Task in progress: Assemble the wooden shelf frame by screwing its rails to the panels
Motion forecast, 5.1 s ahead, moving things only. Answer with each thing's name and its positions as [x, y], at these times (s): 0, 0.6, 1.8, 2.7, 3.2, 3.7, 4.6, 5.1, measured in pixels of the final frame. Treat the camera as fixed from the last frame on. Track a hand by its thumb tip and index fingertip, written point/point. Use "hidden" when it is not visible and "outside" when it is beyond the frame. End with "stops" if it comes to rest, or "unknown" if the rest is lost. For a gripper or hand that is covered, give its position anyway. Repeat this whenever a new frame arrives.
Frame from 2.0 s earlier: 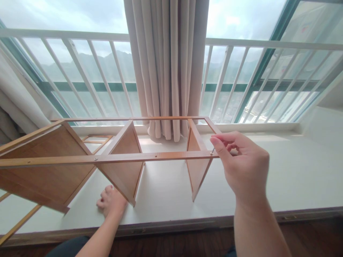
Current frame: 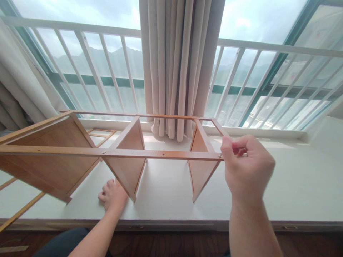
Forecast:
small metal hex key: [222, 153] [226, 144] [223, 149] [223, 151] [222, 151] [223, 152] stops
right hand: [226, 141]/[230, 153] [231, 139]/[229, 140] [230, 145]/[222, 145] [225, 145]/[222, 148] [224, 143]/[223, 148] [223, 142]/[224, 148] [225, 142]/[228, 153] [225, 141]/[229, 154]

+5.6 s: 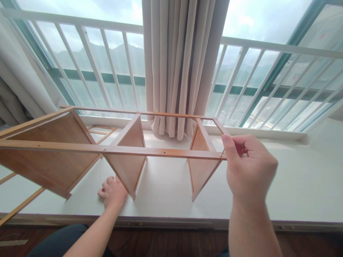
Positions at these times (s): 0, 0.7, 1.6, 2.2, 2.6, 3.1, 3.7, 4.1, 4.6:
right hand: [225, 139]/[226, 147] [231, 139]/[229, 142] [231, 144]/[226, 145] [230, 143]/[224, 146] [231, 144]/[224, 146] [227, 144]/[225, 148] [226, 144]/[223, 145] [231, 146]/[222, 145] [234, 145]/[225, 152]

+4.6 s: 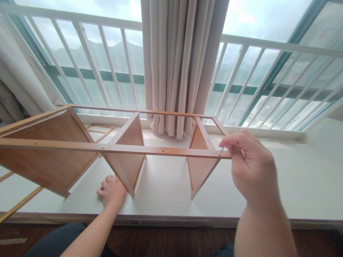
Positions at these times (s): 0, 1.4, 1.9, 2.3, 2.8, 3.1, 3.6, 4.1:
right hand: [232, 144]/[223, 151] [227, 143]/[221, 143] [228, 144]/[220, 143] [230, 143]/[221, 142] [229, 143]/[220, 144] [229, 143]/[220, 145] [231, 145]/[220, 147] [228, 144]/[217, 140]

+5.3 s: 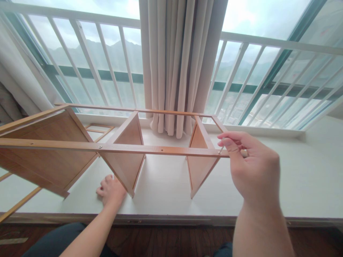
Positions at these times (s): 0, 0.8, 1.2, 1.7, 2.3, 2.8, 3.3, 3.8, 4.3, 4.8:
small metal hex key: [222, 148] [223, 147] [222, 148] [224, 146] [222, 148] [222, 148] [222, 148] [222, 148] [226, 148] [229, 160]
right hand: [226, 140]/[220, 140] [229, 143]/[218, 142] [229, 144]/[218, 147] [230, 143]/[218, 139] [225, 140]/[218, 142] [225, 139]/[219, 138] [225, 138]/[219, 138] [225, 138]/[219, 137] [234, 137]/[225, 140] [243, 146]/[235, 145]

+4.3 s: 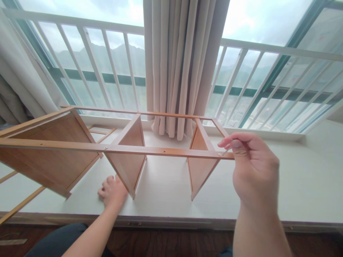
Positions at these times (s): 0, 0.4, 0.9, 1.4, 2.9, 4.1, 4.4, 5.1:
wooden shelf frame with three panels: [129, 149] [129, 149] [129, 149] [129, 149] [142, 151] [139, 144] [141, 144] [142, 145]
small metal hex key: [227, 150] [229, 161] hidden hidden hidden hidden hidden hidden
left hand: [117, 182]/[118, 181] [117, 183]/[119, 180] [116, 184]/[119, 183] [58, 186]/[57, 186] [51, 178]/[58, 183] [45, 179]/[53, 172] [51, 181]/[54, 169] [46, 181]/[52, 169]
right hand: [234, 139]/[225, 142] [242, 148]/[234, 147] unknown

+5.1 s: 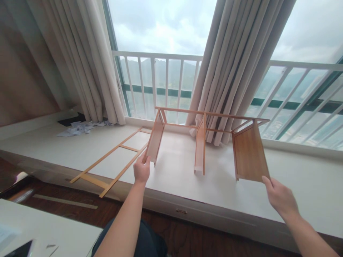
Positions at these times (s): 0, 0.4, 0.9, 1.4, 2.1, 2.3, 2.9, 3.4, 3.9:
wooden shelf frame with three panels: [200, 141] [199, 143] [198, 146] [198, 150] [198, 156] [198, 156] [197, 157] [197, 156] [205, 151]
left hand: [149, 157]/[147, 150] [148, 156]/[146, 150] [147, 155]/[145, 150] [147, 155]/[145, 149] [147, 155]/[146, 158] [150, 160]/[145, 157] [143, 171]/[143, 168] [148, 170]/[146, 174] [141, 157]/[138, 157]
right hand: [263, 178]/[266, 188] [263, 176]/[266, 187] [263, 173]/[265, 184] [263, 171]/[266, 183] [264, 172]/[267, 184] [261, 177]/[266, 184] [243, 198]/[247, 202] [251, 197]/[252, 205] [291, 186]/[296, 195]

